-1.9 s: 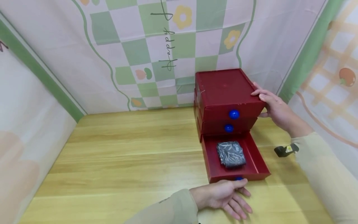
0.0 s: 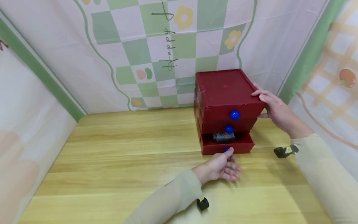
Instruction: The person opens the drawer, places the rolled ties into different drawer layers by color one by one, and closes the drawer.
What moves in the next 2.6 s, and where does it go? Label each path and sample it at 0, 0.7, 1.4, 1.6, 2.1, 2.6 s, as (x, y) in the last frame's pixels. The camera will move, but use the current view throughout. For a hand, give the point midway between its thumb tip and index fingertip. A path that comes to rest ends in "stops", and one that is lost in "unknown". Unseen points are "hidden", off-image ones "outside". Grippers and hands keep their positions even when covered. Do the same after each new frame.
red drawer with blue knob: (228, 145) (226, 139) (224, 136) stops
left hand: (243, 154) (238, 144) stops

